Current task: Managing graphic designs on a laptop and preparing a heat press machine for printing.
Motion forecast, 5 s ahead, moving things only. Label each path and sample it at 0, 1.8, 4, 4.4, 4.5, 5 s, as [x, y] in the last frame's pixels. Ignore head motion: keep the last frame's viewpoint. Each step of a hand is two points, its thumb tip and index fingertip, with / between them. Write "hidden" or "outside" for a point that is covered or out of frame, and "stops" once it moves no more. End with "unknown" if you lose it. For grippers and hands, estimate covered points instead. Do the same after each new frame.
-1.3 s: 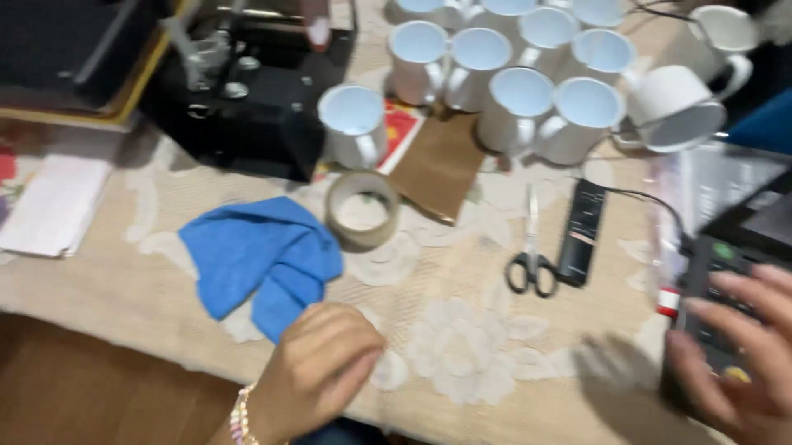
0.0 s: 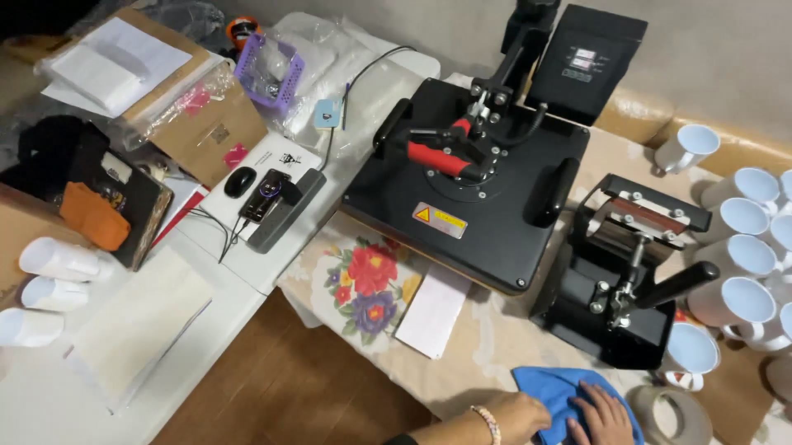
blue cloth: [572, 402] [430, 337] [591, 375] stops
left hand: [544, 409]/[541, 415] [339, 270]/[384, 226] unknown
right hand: [565, 406]/[570, 380] [472, 357]/[479, 348] [482, 253]/[482, 239] [455, 220]/[452, 217] [461, 214]/[457, 211] [426, 170]/[454, 125]

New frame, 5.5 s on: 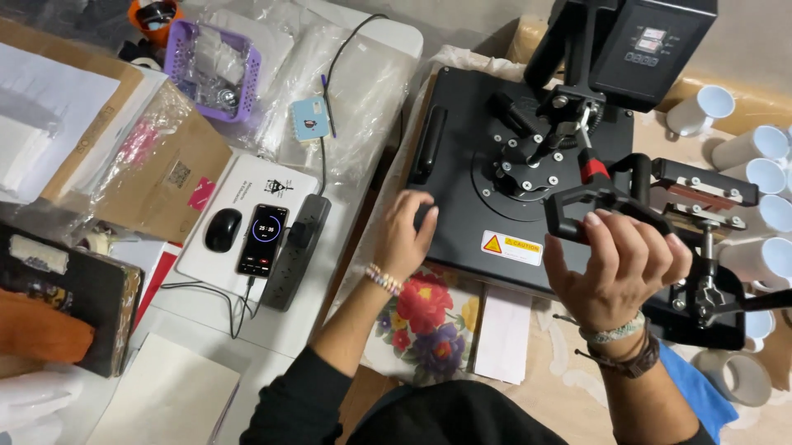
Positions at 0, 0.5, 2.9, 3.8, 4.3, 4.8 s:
black swing-away heat press head: [520, 179] [516, 181] [521, 190] [477, 183] [431, 121] [414, 70]
left hand: [436, 210]/[433, 201] [455, 134]/[443, 107] [431, 135]/[432, 98] [428, 103]/[422, 67] [261, 200]/[260, 190] [264, 276]/[263, 267]
right hand: [555, 233]/[590, 220] [551, 241]/[576, 227] outside [575, 259]/[581, 196] [442, 196]/[464, 169] [383, 130]/[391, 103]

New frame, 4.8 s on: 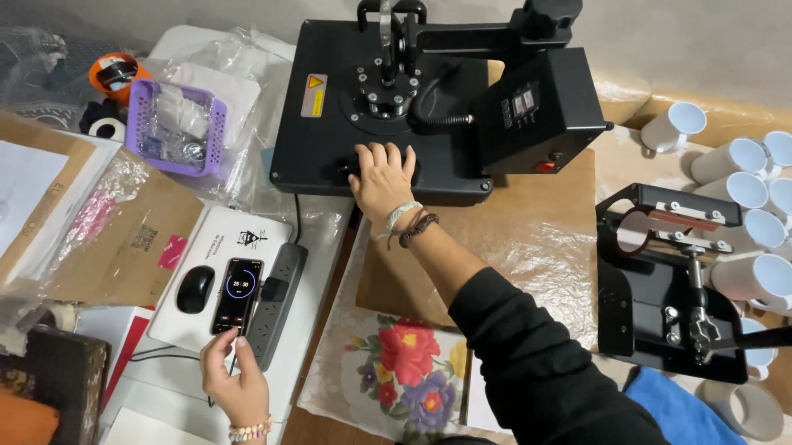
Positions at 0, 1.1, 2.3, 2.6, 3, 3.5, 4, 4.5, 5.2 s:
brown Teflon sheet: [507, 241] [488, 250] [491, 247] [501, 255] [537, 289] outside outside outside outside
left hand: [237, 340]/[235, 331] [368, 208]/[361, 210] [372, 209]/[373, 210] [364, 218]/[362, 215] [353, 239]/[349, 234] [297, 398]/[299, 388] outside [594, 414]/[583, 406] [470, 334]/[471, 321]
right hand: [353, 176]/[359, 148] [601, 242]/[603, 240] [617, 233]/[618, 237] [649, 244]/[647, 239] [745, 293]/[749, 291] outside outside outside [630, 367]/[634, 345]

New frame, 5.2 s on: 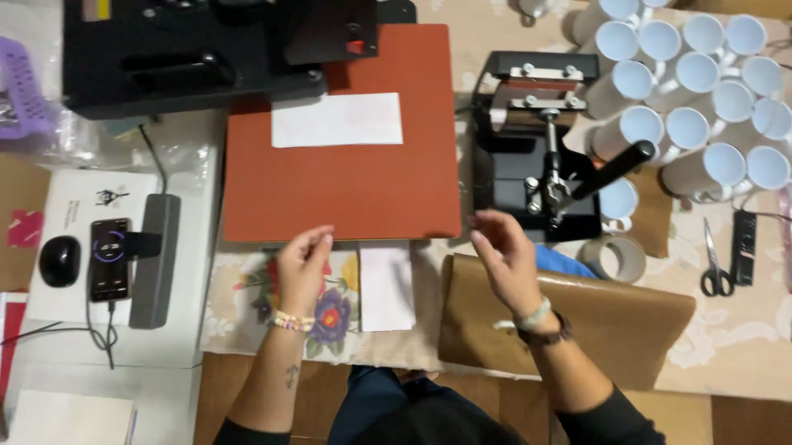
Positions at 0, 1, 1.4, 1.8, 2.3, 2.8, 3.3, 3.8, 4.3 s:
white transfer paper strip: [337, 120] [270, 146] [244, 156] [190, 194] [129, 415] outside outside hidden hidden
left hand: [328, 239]/[329, 226] [205, 130]/[220, 151] [210, 164]/[208, 169] [167, 212]/[167, 216] outside outside outside outside [373, 301]/[357, 284]
right hand: [475, 234]/[479, 214] [336, 101]/[347, 118] [310, 112]/[319, 127] [313, 144]/[319, 152] [255, 326]/[255, 333] [173, 423]/[185, 428] outside [194, 427]/[195, 418] [417, 339]/[415, 332]

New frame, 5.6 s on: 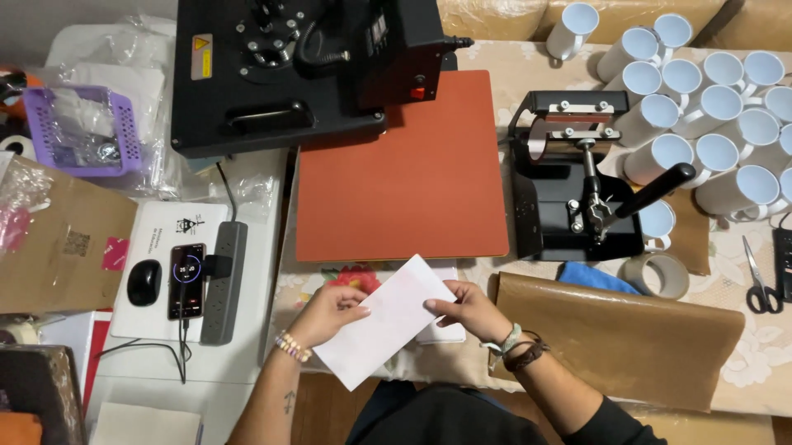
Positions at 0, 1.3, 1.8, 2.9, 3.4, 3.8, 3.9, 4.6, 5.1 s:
brown Teflon sheet: [616, 340] [616, 340] [616, 340] [598, 337] [623, 342] [652, 350] [642, 319] [553, 282] [553, 308]
white transfer paper strip: [386, 321] [403, 151] stops
left hand: [369, 313]/[373, 299] [372, 178]/[374, 166] [443, 253]/[453, 243] [496, 372]/[507, 369] [516, 338]/[520, 335] [482, 289]/[480, 286] [469, 301]/[435, 265] [388, 328]/[391, 313] [382, 301]/[374, 271]
right hand: [427, 305]/[426, 298] [450, 172]/[467, 157] [527, 285]/[531, 263] [742, 372]/[737, 343] [750, 355]/[747, 347] outside outside [723, 215]/[695, 201] unknown

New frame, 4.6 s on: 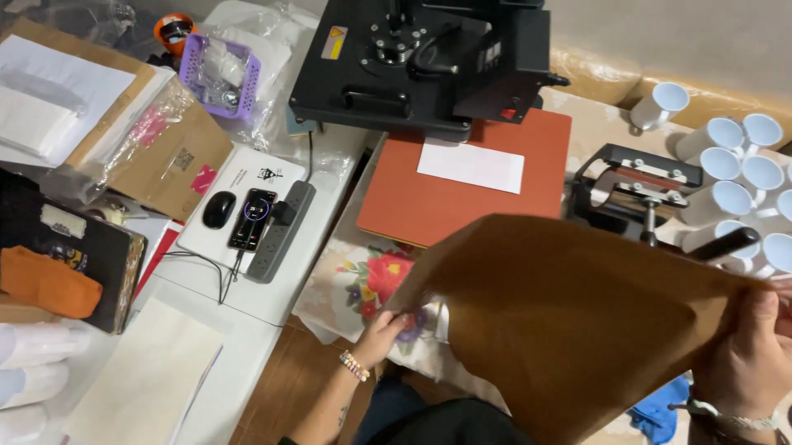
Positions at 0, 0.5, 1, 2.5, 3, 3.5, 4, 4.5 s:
brown Teflon sheet: [582, 315] [568, 338] [577, 293] [448, 235] [447, 232] [443, 222] [454, 205] [455, 199]
left hand: [407, 317]/[414, 306] [410, 290]/[411, 262] [437, 291]/[446, 283] [369, 226]/[373, 223] [368, 224]/[370, 224] [364, 207]/[368, 204] [366, 183]/[365, 181] [376, 171]/[363, 163]

